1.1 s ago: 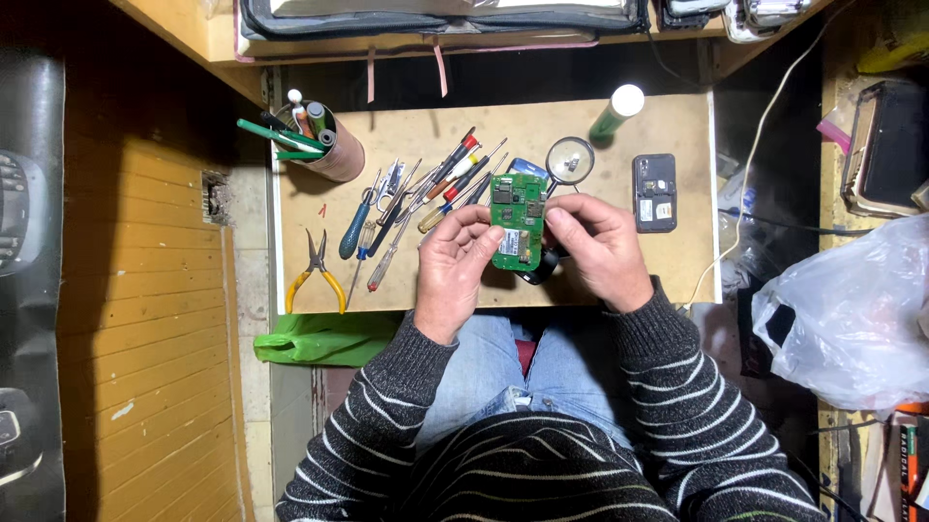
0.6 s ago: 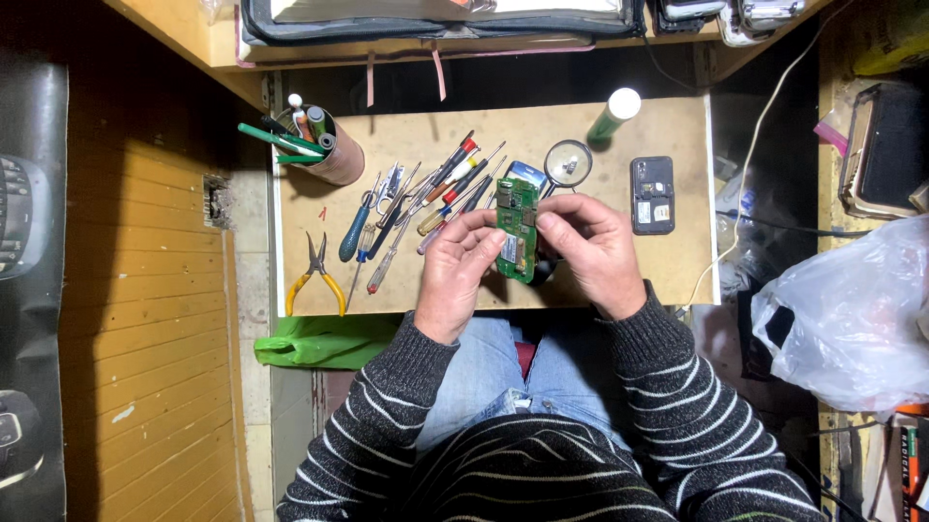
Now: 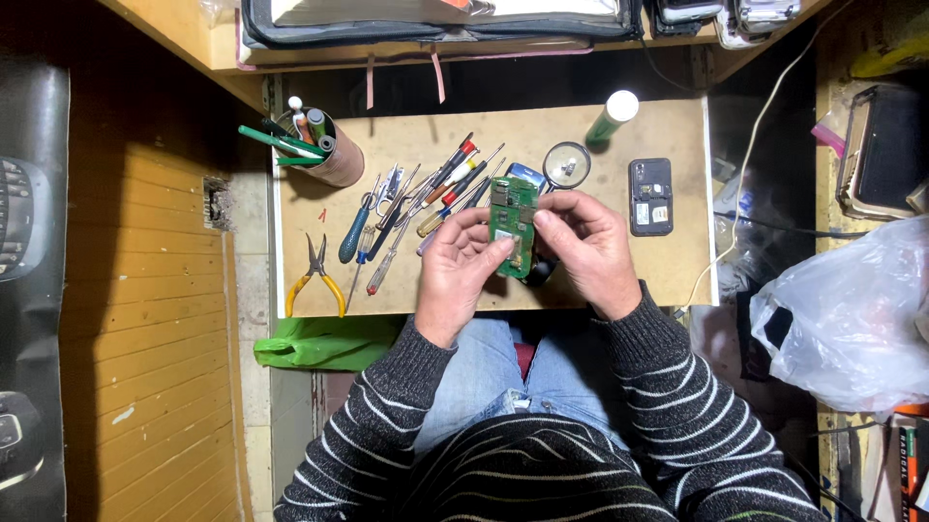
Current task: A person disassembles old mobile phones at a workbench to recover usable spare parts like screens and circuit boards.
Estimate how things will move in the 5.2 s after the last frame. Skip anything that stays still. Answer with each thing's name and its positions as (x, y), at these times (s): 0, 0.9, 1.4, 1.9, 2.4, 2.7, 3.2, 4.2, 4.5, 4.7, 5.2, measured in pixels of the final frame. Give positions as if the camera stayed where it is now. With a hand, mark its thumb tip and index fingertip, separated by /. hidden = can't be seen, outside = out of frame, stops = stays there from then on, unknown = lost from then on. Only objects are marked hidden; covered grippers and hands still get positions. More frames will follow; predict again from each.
green phone circuit board: (511, 226) (496, 220) (508, 228) (453, 223) (458, 245) (457, 243) (487, 256) (479, 268) (466, 258) (464, 261) (463, 250)
black phone rear housing: (540, 267) (540, 267) (540, 267) (540, 267) (504, 245) (518, 242) (508, 254) (482, 273) (469, 265) (467, 266) (461, 259)
black phone keypad: hidden hidden hidden (553, 222) (553, 222) (553, 222) (553, 222) (553, 222) (557, 219) (557, 219) (541, 236)
left hand: (514, 241)/(499, 208) (486, 237)/(506, 207) (491, 240)/(518, 221) (444, 240)/(446, 227) (443, 258)/(447, 247) (444, 257)/(447, 243) (471, 263)/(468, 257) (477, 265)/(483, 247) (459, 249)/(461, 229) (457, 250)/(460, 230) (448, 240)/(460, 226)
right hand: (536, 214)/(534, 204) (520, 251)/(518, 221) (535, 240)/(535, 217) (565, 223)/(568, 208) (510, 278)/(529, 232) (521, 271)/(544, 228) (516, 255)/(495, 226) (497, 283)/(492, 254) (554, 237)/(581, 213) (546, 239)/(579, 208) (543, 233)/(550, 211)

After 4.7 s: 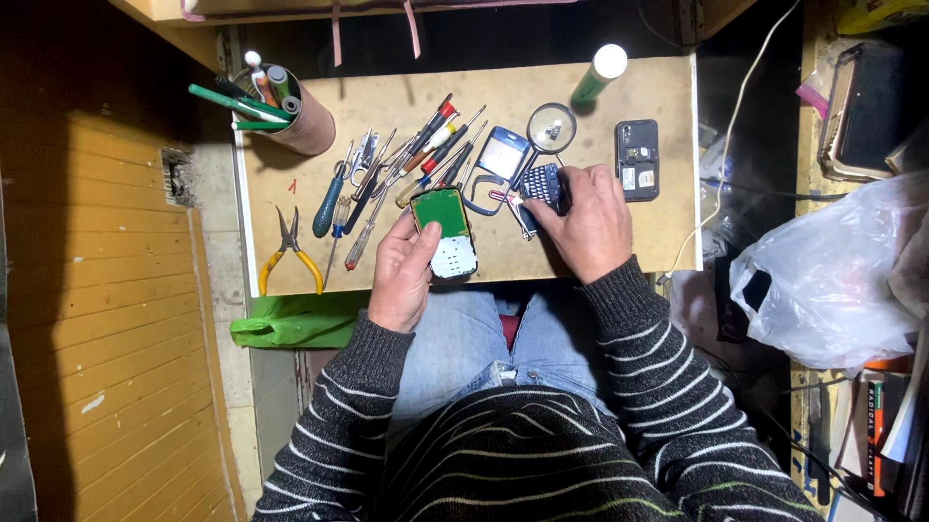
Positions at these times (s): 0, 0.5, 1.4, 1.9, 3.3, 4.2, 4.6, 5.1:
black phone keypad: (541, 186) (525, 203) (461, 267) (462, 266) (477, 275) (437, 260) stops
small phone LCD screen: (528, 218) (533, 215) (541, 212) (544, 215) (481, 227) (435, 215) stops
blue phone front cover: (499, 164) (499, 164) (499, 164) (499, 164) (499, 164) (488, 168) (478, 171) (441, 221)
left hand: (437, 220)/(440, 200) (428, 211)/(440, 195) (453, 238)/(457, 214) (455, 239)/(457, 211) (473, 246)/(474, 213) (427, 230)/(430, 206) (425, 230)/(428, 206) (419, 224)/(428, 201)
right hand: (530, 207)/(564, 175) (527, 201)/(534, 178) (551, 228)/(552, 186) (548, 239)/(552, 194) (487, 237)/(492, 200) (473, 222)/(496, 133) (480, 224)/(500, 123) (457, 277)/(455, 175)

